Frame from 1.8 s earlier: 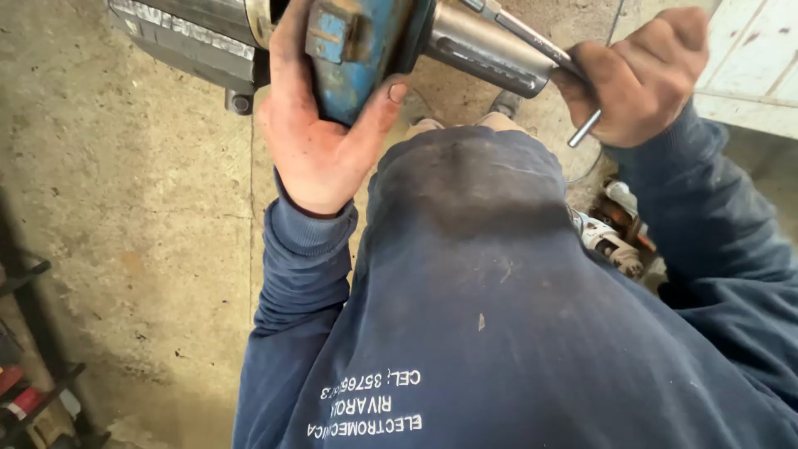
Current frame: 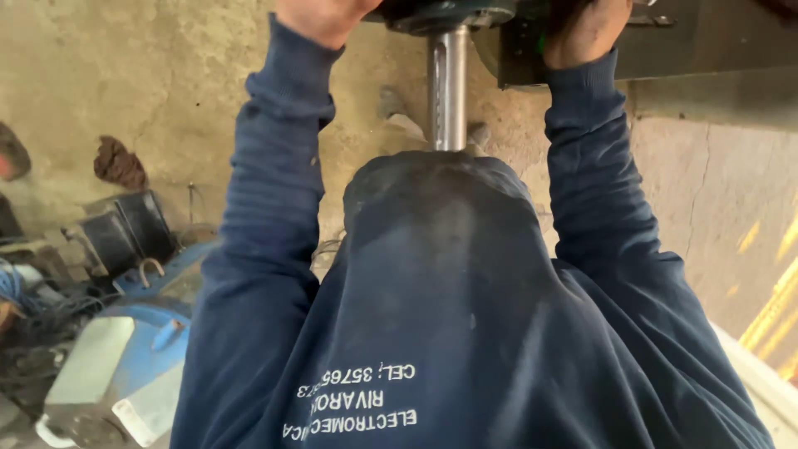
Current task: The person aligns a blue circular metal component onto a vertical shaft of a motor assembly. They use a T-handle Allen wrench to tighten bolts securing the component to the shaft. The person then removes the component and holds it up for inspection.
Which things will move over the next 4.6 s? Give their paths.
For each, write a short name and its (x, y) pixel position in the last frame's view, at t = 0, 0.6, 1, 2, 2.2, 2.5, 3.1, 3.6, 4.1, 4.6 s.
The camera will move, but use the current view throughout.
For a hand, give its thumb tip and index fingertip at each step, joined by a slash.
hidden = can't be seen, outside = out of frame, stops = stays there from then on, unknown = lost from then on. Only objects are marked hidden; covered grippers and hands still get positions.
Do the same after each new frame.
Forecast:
blue circular motor end cover: hidden (472, 42) (476, 29) (453, 129) (453, 127) (448, 122) (447, 126) (436, 123) (428, 128) (425, 128)
T-handle socket wrench: hidden outside (638, 22) (666, 8) (658, 10) outside (660, 4) (645, 2) (635, 15) (644, 12)

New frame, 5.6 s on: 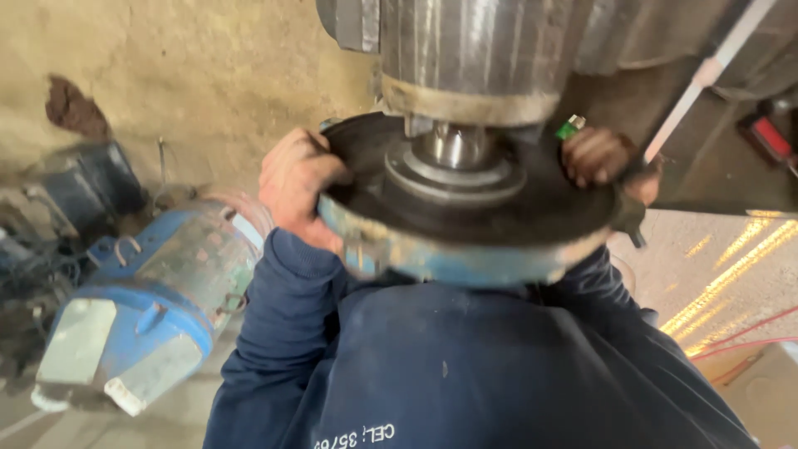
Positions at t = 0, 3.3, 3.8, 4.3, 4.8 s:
blue circular motor end cover: (464, 218) hidden (405, 106) (428, 129) (414, 96)
T-handle socket wrench: (686, 106) hidden hidden (631, 137) hidden

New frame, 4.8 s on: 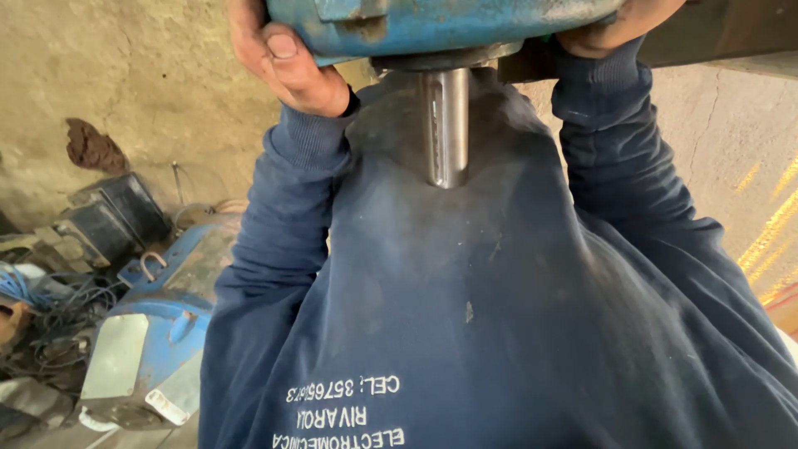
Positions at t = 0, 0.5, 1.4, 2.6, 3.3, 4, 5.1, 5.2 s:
blue circular motor end cover: (443, 25) (466, 25) (482, 53) (476, 20) (482, 17) (480, 5) (471, 27) (471, 20)
T-handle socket wrench: hidden hidden (730, 29) outside outside outside outside (735, 4)
left hand: (275, 39)/outside (301, 44)/outside (314, 95)/(320, 34) (311, 72)/(318, 22) (325, 78)/(324, 21) (324, 79)/(321, 23) (309, 70)/(315, 17) (308, 67)/(315, 15)
right hand: (633, 8)/outside outside outside outside outside outside outside outside

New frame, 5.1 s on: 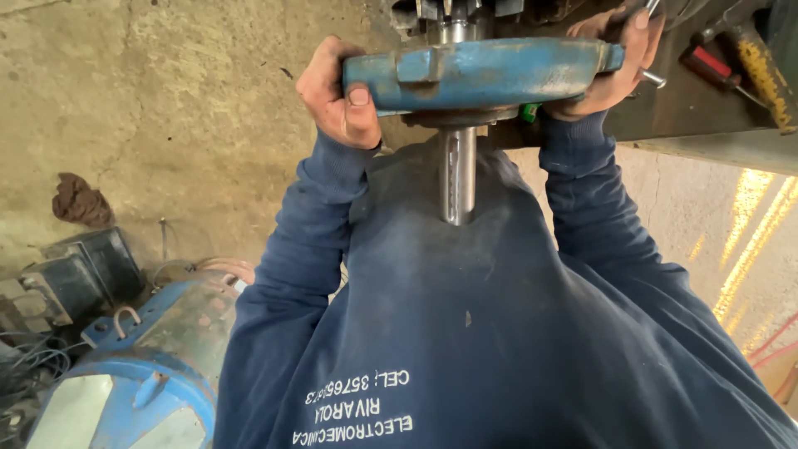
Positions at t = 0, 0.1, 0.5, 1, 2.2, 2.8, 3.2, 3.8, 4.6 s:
blue circular motor end cover: (474, 75) (475, 69) (474, 68) (473, 83) (468, 76) (472, 63) (469, 70) (466, 74) (441, 98)
T-handle socket wrench: (650, 9) (653, 72) (652, 70) outside (653, 13) (653, 76) (651, 76) (649, 78) (481, 227)
left hand: (360, 86)/(359, 59) (359, 83)/(359, 57) (362, 76)/(359, 52) (358, 86)/(358, 62) (364, 90)/(364, 65) (363, 93)/(365, 59) (359, 101)/(362, 71) (355, 98)/(358, 70) (402, 237)/(400, 219)
right hand: (632, 22)/(631, 15) (601, 27)/(645, 9) (606, 13)/(646, 12) (649, 19)/(628, 3) (645, 25)/(622, 16) (608, 18)/(651, 16) (604, 22)/(647, 13) (602, 21)/(642, 15) (499, 270)/(478, 239)

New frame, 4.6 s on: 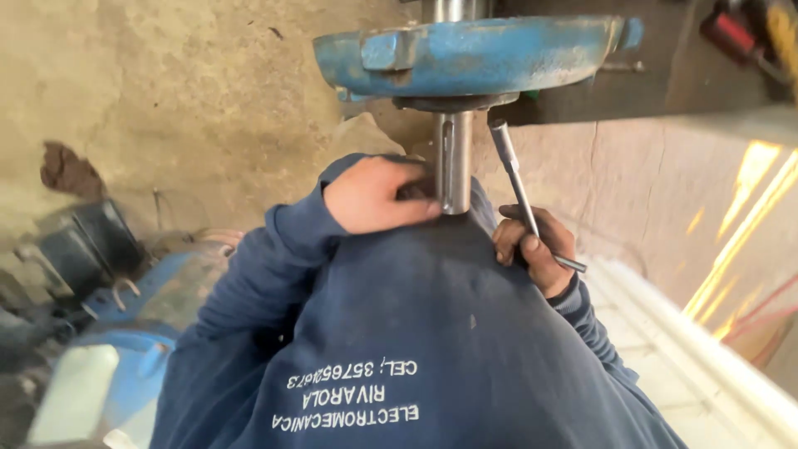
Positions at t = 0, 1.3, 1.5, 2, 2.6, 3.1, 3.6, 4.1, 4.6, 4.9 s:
blue circular motor end cover: (468, 56) (468, 56) (468, 56) (520, 51) (562, 66) (479, 56) stops
T-handle socket wrench: (519, 193) (552, 199) (549, 201) (534, 208) (539, 188) (550, 160) (501, 185) (503, 156) (478, 162) (477, 175)
left hand: (432, 205)/(429, 186) (549, 182)/(566, 149) (542, 229)/(576, 181) (543, 151)/(619, 111) (556, 165)/(615, 133) (537, 152)/(541, 147) (507, 178)/(510, 169) (499, 261)/(496, 233) (456, 224)/(477, 210) (466, 253)/(493, 242)
right hand: (540, 240)/(514, 208) (555, 244)/(530, 224) (566, 245)/(543, 231) (544, 259)/(528, 237) (557, 230)/(570, 204) (558, 214)/(581, 182) (508, 216)/(474, 214) (487, 193)/(476, 178) (485, 193)/(470, 183) (471, 207)/(460, 193)

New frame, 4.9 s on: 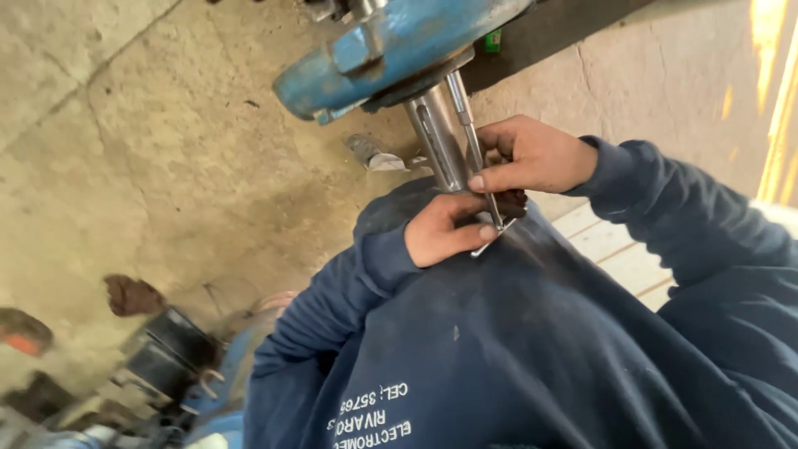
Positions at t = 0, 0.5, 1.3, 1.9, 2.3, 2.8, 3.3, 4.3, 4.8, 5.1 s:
T-handle socket wrench: (475, 150) (496, 152) (522, 158) (516, 163) (506, 170) (510, 166) (513, 175) (579, 126) (624, 55) (604, 88)
long thin bolt: hidden hidden hidden hidden hidden hidden (491, 78) (556, 62) (582, 56) hidden
left hand: (491, 229)/(517, 208) (485, 235)/(500, 207) (487, 134)/(535, 103) (498, 140)/(530, 117) (504, 142)/(516, 135) (497, 133)/(524, 119) (493, 124)/(527, 102) (415, 61)/(404, 68) (574, 50)/(542, 57) unknown
right hand: (479, 183)/(466, 173) (493, 181)/(502, 173) (514, 184)/(518, 176) (515, 196)/(519, 185) (512, 194)/(509, 190) (511, 198)/(508, 191) (526, 210)/(512, 201) (588, 161)/(567, 148) (627, 87)/(601, 93) (626, 101)/(582, 106)

